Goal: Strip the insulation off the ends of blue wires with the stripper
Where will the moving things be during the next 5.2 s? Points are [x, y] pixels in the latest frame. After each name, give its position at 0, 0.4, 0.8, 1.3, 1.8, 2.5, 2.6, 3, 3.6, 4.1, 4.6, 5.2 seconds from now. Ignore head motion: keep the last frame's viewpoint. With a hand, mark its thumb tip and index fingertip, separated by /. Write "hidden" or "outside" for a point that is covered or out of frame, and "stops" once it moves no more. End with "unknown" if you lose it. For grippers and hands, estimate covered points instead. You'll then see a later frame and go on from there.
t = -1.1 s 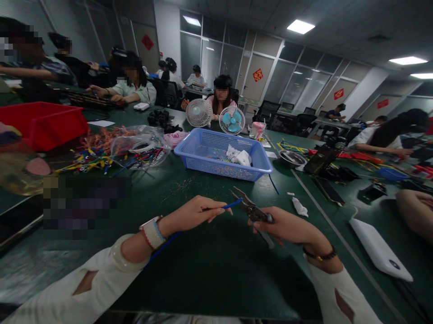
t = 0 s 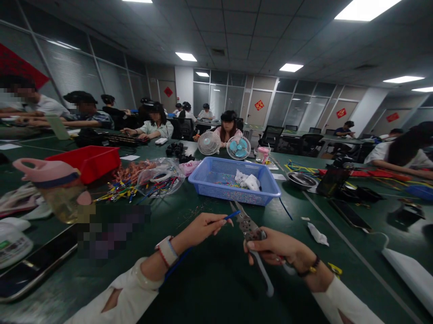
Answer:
gray wire stripper: [254, 238] [252, 236] [254, 237] [257, 233] [274, 215] [264, 221] [264, 221] [263, 222] stops
left hand: [226, 222]/[233, 223] [225, 219]/[231, 220] [228, 223]/[232, 223] [221, 205]/[226, 210] [231, 224]/[235, 229] [233, 230]/[236, 232] stops
right hand: [249, 247]/[247, 253] [244, 243]/[241, 249] [251, 244]/[240, 242] [256, 242]/[243, 238] [268, 217]/[263, 201] [270, 222]/[258, 203] [270, 222]/[258, 203] [271, 225]/[257, 204] [271, 230]/[256, 204] [271, 222]/[260, 209] stops

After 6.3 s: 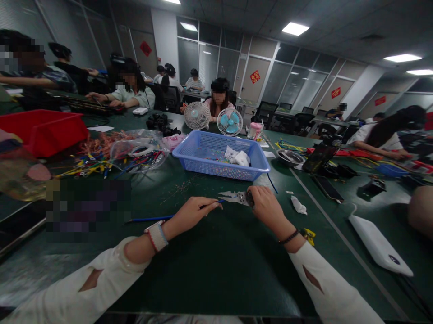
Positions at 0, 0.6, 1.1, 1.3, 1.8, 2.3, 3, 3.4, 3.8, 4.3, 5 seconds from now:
blue wire: [175, 216] [175, 216] [174, 215] [174, 216] [174, 216] [173, 216] [176, 222] [177, 228] [179, 234] [182, 240] [182, 240]
left hand: [217, 204]/[222, 208] [218, 203]/[222, 208] [217, 201]/[221, 206] [217, 201]/[220, 206] [216, 201]/[220, 207] [218, 203]/[221, 205] [223, 207]/[227, 211] [224, 214]/[226, 218] [229, 221]/[225, 227] [231, 217]/[229, 223] [228, 211]/[230, 216]
right hand: [255, 198]/[248, 195] [255, 200]/[247, 195] [251, 204]/[244, 192] [250, 203]/[245, 192] [253, 202]/[250, 196] [256, 197]/[249, 186] [261, 195]/[250, 183] [256, 195]/[253, 192] [256, 200]/[253, 194] [258, 195]/[252, 186] [262, 194]/[249, 184]

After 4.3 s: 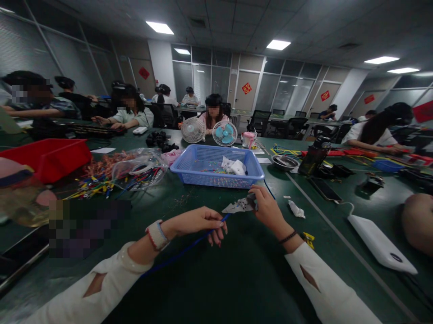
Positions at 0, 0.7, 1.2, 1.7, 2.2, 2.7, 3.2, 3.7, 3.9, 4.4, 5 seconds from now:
blue wire: [181, 253] [181, 254] [182, 250] [190, 262] [188, 262] [184, 272] [180, 277] [179, 276] [179, 275] [184, 263] [187, 254]
gray wire stripper: [251, 202] [247, 202] [252, 195] [252, 196] [243, 201] [242, 202] [242, 204] [244, 205] [246, 198] [251, 174] [248, 175]
left hand: [226, 227]/[226, 232] [223, 221]/[227, 225] [221, 214]/[224, 218] [224, 214]/[228, 213] [225, 222]/[229, 219] [225, 225]/[229, 221] [223, 226]/[228, 222] [222, 226]/[227, 223] [220, 222]/[224, 219] [217, 215]/[222, 215] [213, 207]/[219, 210]
right hand: [254, 202]/[248, 193] [258, 201]/[245, 192] [259, 202]/[250, 186] [255, 203]/[250, 184] [249, 208]/[242, 186] [250, 208]/[242, 190] [248, 206]/[244, 196] [251, 205]/[247, 200] [254, 203]/[250, 197] [250, 184]/[254, 185] [242, 186]/[243, 185]

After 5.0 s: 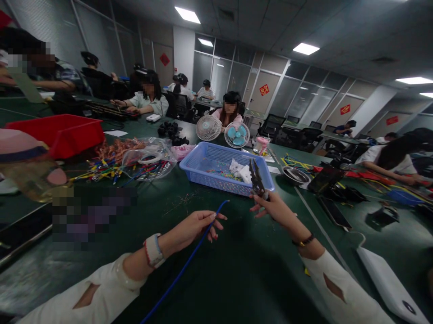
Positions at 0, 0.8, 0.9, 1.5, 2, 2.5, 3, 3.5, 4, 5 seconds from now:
blue wire: [187, 262] [186, 269] [188, 267] [188, 267] [185, 266] [170, 267] [170, 265] [169, 263] [169, 263] [173, 259]
gray wire stripper: [259, 187] [249, 214] [249, 213] [249, 214] [252, 212] [250, 214] [250, 216] [250, 223] [249, 231] [251, 231]
left hand: [220, 217]/[225, 219] [222, 219]/[225, 223] [221, 218]/[225, 223] [224, 225]/[224, 229] [225, 231]/[219, 230] [220, 227]/[219, 230] [221, 226]/[224, 224] [219, 225]/[224, 221] [218, 223]/[223, 223] [220, 221]/[221, 230]
right hand: [251, 198]/[252, 196] [248, 219]/[246, 206] [248, 219]/[247, 206] [250, 222]/[247, 205] [257, 222]/[252, 201] [258, 223]/[251, 202] [258, 224]/[249, 210] [247, 228]/[248, 228] [242, 240]/[249, 248] [248, 241]/[246, 243]

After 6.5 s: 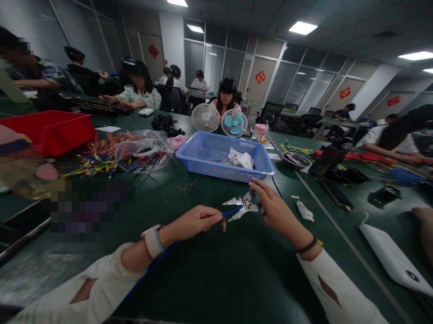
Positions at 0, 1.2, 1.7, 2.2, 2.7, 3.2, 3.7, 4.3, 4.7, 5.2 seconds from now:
gray wire stripper: [253, 202] [251, 209] [255, 203] [259, 194] [256, 196] [256, 199] stops
left hand: [224, 218]/[225, 229] [221, 220]/[221, 235] [221, 216]/[224, 228] [220, 205]/[223, 210] [221, 207]/[224, 209] stops
right hand: [267, 207]/[249, 183] [265, 215]/[243, 190] [267, 210]/[248, 188] [267, 206]/[256, 183] [265, 207]/[254, 188] [262, 207]/[252, 193] [261, 208]/[251, 194] [261, 208]/[251, 193] [262, 208]/[252, 192] [257, 207]/[251, 199]

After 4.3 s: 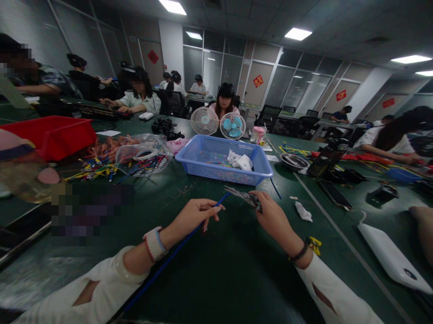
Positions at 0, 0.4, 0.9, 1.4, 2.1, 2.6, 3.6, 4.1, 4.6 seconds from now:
blue wire: [173, 253] [174, 253] [173, 252] [174, 250] [173, 247] [173, 246] [174, 245] [177, 246] [180, 246]
gray wire stripper: [254, 201] [252, 200] [252, 203] [251, 210] [249, 219] [247, 217] [258, 196] [250, 206] [247, 209]
right hand: [259, 209]/[250, 194] [260, 209]/[250, 193] [256, 208]/[249, 200] [248, 218]/[252, 223] [241, 228]/[247, 240] [239, 223]/[233, 226] [253, 202]/[252, 194] [244, 212]/[241, 202] [239, 215]/[238, 213]

